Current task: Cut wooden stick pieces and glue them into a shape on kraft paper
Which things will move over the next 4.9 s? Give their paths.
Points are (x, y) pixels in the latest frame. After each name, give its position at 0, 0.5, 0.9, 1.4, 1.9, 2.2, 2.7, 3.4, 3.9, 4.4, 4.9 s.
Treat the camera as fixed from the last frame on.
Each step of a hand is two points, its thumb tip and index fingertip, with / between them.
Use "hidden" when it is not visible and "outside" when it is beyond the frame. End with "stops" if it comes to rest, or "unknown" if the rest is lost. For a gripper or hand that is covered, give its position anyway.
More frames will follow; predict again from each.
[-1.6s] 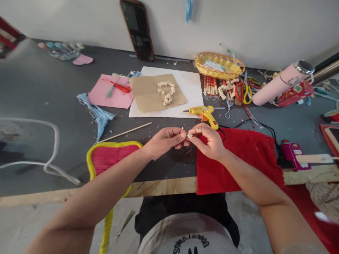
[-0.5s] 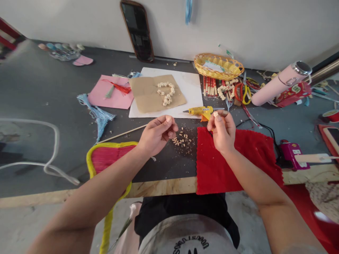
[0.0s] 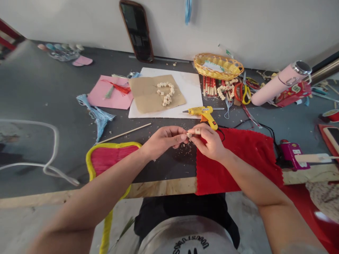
small wooden piece cluster: (189, 135) (189, 138) (189, 137) (189, 138) (189, 138) (189, 138) (190, 139) (189, 137) (198, 126) (174, 77) (158, 82)
left hand: (188, 136)/(188, 137) (190, 139)/(187, 141) (190, 139)/(188, 141) (188, 134)/(187, 137) (189, 138)/(188, 141) (189, 139)/(188, 141) (190, 139)/(188, 140) (191, 140)/(187, 140) (179, 124)/(175, 130) (167, 116)/(166, 128) (170, 124)/(167, 133)
right hand: (192, 137)/(188, 134) (190, 141)/(190, 138) (191, 140)/(190, 138) (191, 140)/(191, 139) (190, 141)/(189, 138) (191, 141)/(189, 138) (194, 139)/(192, 138) (189, 142)/(188, 139) (198, 130)/(196, 125) (171, 81)/(170, 78) (156, 82)/(154, 82)

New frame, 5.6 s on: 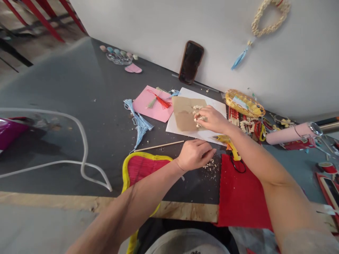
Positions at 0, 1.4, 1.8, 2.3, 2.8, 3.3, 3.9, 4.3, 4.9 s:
small wooden piece cluster: (198, 126) (189, 123) stops
curved chain of wooden pieces: (200, 110) (202, 115) (201, 118) (201, 119) (200, 118) (198, 115) (201, 119) stops
right hand: (197, 120)/(195, 120) (200, 102)/(198, 100) (194, 107)/(192, 106) (195, 108)/(193, 106) (193, 108)/(192, 107) (197, 114)/(195, 113) (193, 105)/(190, 104) (192, 106)/(190, 105) (197, 103)/(193, 100)

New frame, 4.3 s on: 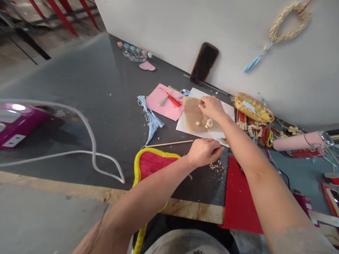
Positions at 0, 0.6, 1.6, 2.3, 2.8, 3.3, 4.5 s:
small wooden piece cluster: (198, 123) (198, 123) (200, 100) (198, 105) stops
right hand: (202, 106)/(200, 105) (207, 104)/(204, 100) (200, 104)/(198, 103) (208, 104)/(204, 102) (213, 117)/(210, 118) unknown

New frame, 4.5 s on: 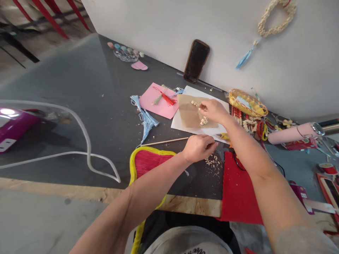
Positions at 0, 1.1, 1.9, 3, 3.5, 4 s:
left hand: (217, 144)/(209, 149) (217, 144)/(210, 149) (210, 130)/(207, 133) (193, 112)/(191, 110) (187, 104)/(185, 101) (187, 104)/(186, 100)
right hand: (201, 110)/(199, 110) (195, 102)/(192, 99) (218, 168)/(212, 167) (214, 170)/(208, 171) stops

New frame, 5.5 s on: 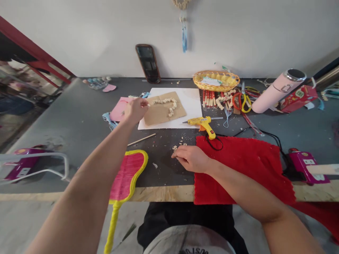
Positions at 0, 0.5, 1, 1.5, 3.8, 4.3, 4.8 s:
small wooden piece cluster: (149, 105) (151, 104) (156, 104) (160, 105) stops
left hand: (147, 108)/(148, 104) (151, 107)/(149, 104) (156, 107)/(157, 105) (170, 113)/(169, 113) unknown

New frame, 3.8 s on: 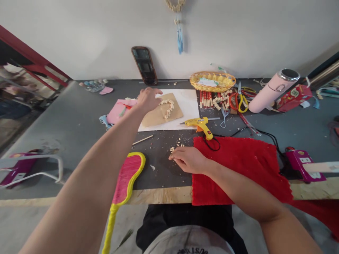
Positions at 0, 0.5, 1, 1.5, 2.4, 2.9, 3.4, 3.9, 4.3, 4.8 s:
right hand: (175, 159)/(169, 161) (175, 159)/(169, 161) (175, 159)/(169, 161) (175, 158)/(170, 161) (179, 105)/(177, 98) (177, 104)/(175, 102) (171, 104)/(173, 101) (174, 102)/(173, 102) (174, 101)/(173, 100) (156, 103)/(152, 102)

